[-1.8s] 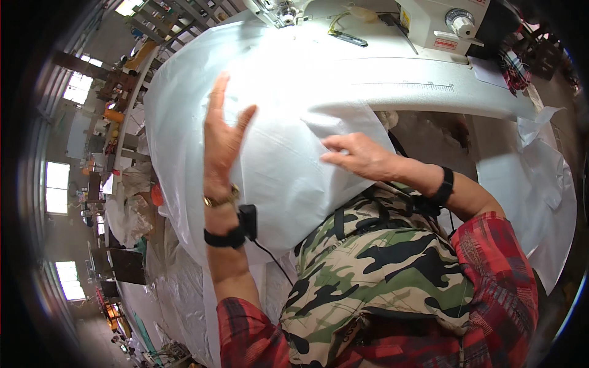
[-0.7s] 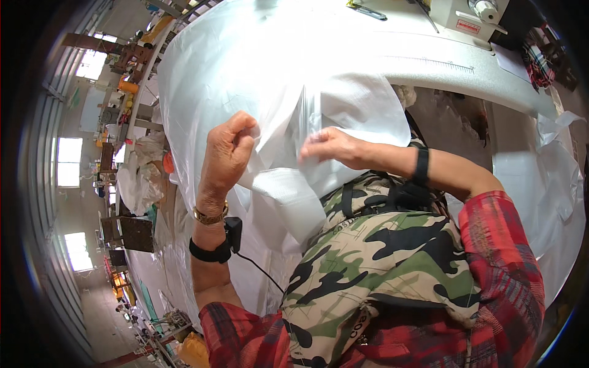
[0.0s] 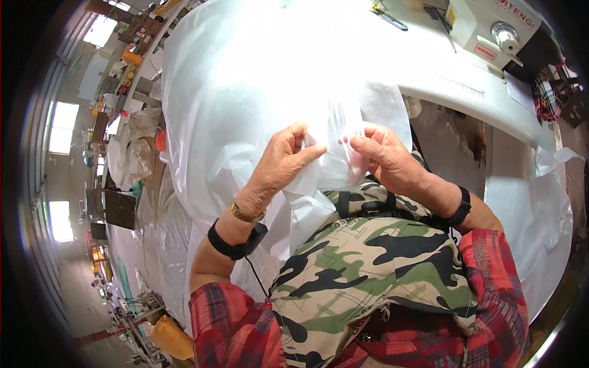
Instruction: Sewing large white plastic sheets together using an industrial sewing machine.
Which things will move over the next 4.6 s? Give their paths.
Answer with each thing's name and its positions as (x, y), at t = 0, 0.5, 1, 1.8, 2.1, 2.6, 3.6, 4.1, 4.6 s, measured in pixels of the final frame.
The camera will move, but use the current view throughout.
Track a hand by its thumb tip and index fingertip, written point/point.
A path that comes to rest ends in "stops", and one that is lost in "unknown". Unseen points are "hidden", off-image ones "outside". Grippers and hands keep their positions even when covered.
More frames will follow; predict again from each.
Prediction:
large white plastic sheet with clear liner: (267, 97) (262, 111) (268, 105) (265, 102) (269, 92) (272, 92) (269, 84) (250, 103) (242, 104)
left hand: (325, 148)/(318, 142) (307, 156)/(303, 138) (303, 159)/(302, 136) (317, 148)/(314, 150) (322, 149)/(325, 142) (314, 126)/(316, 136) (306, 125)/(308, 128) (328, 123)/(330, 131) (327, 126)/(326, 132)
right hand: (351, 143)/(338, 146) (347, 160)/(342, 161) (333, 160)/(332, 162) (326, 180)/(331, 175) (328, 184)/(332, 180) (321, 184)/(326, 182) (323, 131)/(318, 125) (389, 136)/(401, 144) (329, 168)/(340, 162)

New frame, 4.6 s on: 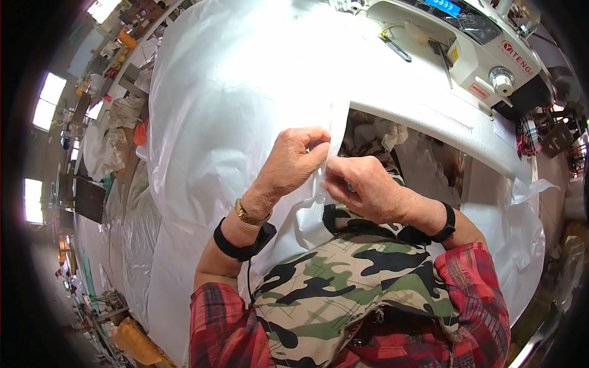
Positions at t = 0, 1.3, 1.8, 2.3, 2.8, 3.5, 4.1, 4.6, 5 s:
large white plastic sheet with clear liner: (244, 110) (234, 97) (231, 111) (233, 124) (232, 128) (231, 124) (233, 117) (231, 109) (236, 80)
left hand: (326, 145)/(323, 151) (289, 158)/(289, 155) (295, 155)/(293, 133) (296, 153)/(292, 144) (300, 150)/(296, 134) (291, 134)/(289, 134) (291, 143)/(290, 136) (310, 147)/(313, 143) (310, 139)/(303, 141)
right hand: (325, 187)/(336, 182) (321, 111)/(321, 104) (321, 96)/(315, 87) (309, 118)/(304, 110) (307, 117)/(313, 109) (321, 86)/(330, 78) (331, 65)/(339, 53) (338, 57)/(344, 45) (336, 62)/(344, 51)

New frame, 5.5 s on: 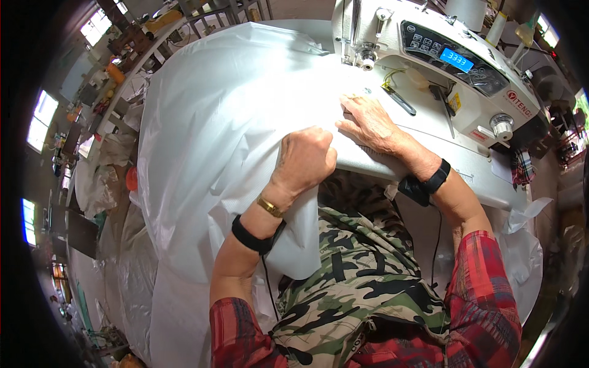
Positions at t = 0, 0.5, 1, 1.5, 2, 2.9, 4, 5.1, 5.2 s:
large white plastic sheet with clear liner: (230, 129) (225, 131) (240, 161) (246, 152) (251, 190) (256, 171) (256, 126) (239, 142) (240, 165)
left hand: (328, 145)/(321, 149) (336, 98)/(329, 99) (350, 260)/(357, 248) (237, 212)/(230, 193) (240, 205)/(230, 196) (280, 224)/(277, 220) (300, 221)/(296, 208) (329, 246)/(267, 175) (202, 158)/(167, 127)
right hand: (338, 125)/(341, 103) (346, 117)/(343, 106) (358, 155)/(359, 142) (292, 218)/(295, 214) (349, 235)/(339, 229) (352, 246)/(341, 241) (317, 234)/(326, 233) (326, 236)/(328, 235) (331, 234)/(335, 233)

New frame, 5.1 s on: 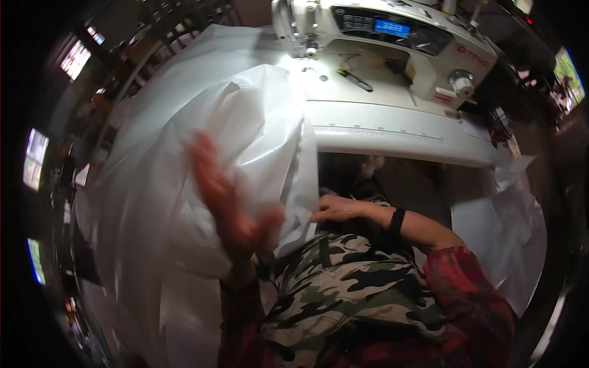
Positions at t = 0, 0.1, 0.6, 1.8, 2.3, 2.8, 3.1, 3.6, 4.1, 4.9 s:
large white plastic sheet with clear liner: (216, 143) (215, 156) (218, 153) (235, 154) (228, 174) (231, 179) (232, 191) (232, 192) (242, 205) (242, 207)
left hand: (287, 209)/(225, 151) (183, 156)/(152, 134) (196, 149)/(184, 137) (186, 153)/(183, 143) (297, 208)/(296, 207) (205, 320)/(204, 318) (251, 300)/(250, 296) (259, 210)/(270, 199) (287, 229)/(282, 215) (248, 221)/(240, 206)
right hand: (312, 221)/(315, 221) (315, 218)/(320, 218) (271, 214)/(269, 194) (273, 185)/(271, 187) (319, 205)/(312, 211) (328, 199)/(324, 208) (323, 200)/(316, 208) (317, 222)/(312, 215) (315, 246)/(301, 236) (327, 244)/(318, 240)

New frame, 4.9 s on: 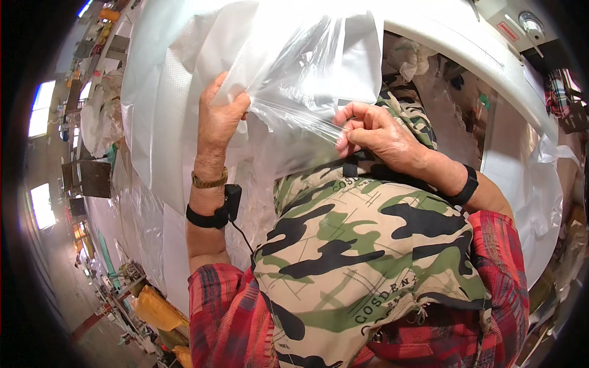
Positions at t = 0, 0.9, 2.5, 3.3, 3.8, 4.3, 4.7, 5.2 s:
large white plastic sheet with clear liner: (244, 74) (234, 78) (224, 67) (226, 73) (220, 19) (220, 72) (223, 94) (223, 102)
left hand: (249, 94)/(244, 77) (319, 118)/(314, 115) (324, 113)/(325, 116) (291, 115)/(283, 126) (264, 106)/(268, 101) (309, 126)/(311, 136) (313, 131)/(314, 136) (304, 133)/(299, 97)
right hand: (345, 134)/(334, 128) (322, 156)/(326, 150) (329, 161)/(333, 156) (323, 137)/(311, 118) (228, 117)/(221, 105) (330, 95)/(318, 85) (323, 119)/(316, 113) (314, 114)/(305, 105)

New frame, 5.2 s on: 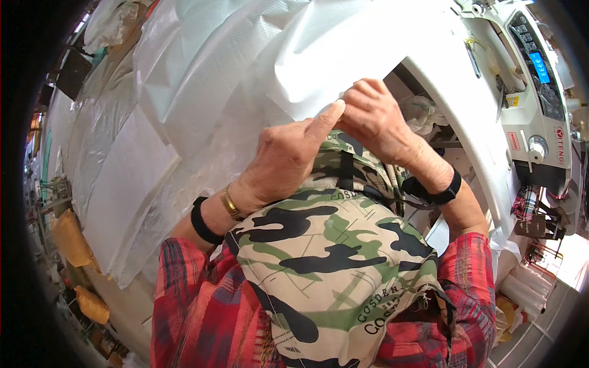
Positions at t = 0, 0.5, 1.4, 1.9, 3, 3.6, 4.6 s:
large white plastic sheet with clear liner: (262, 64) (259, 59) (269, 42) (285, 26) outside outside outside
left hand: (319, 136)/(338, 105) (320, 121)/(337, 87) (311, 117)/(321, 100) (336, 141)/(329, 142) (393, 53)/(386, 50) (420, 26)/(416, 23) (410, 12)/(404, 10)
right hand: (334, 125)/(332, 113) (344, 92)/(362, 82) (407, 40)/(416, 35) (418, 26)/(431, 19) (410, 34)/(425, 31) (433, 33)/(428, 30) (432, 21)/(425, 17)

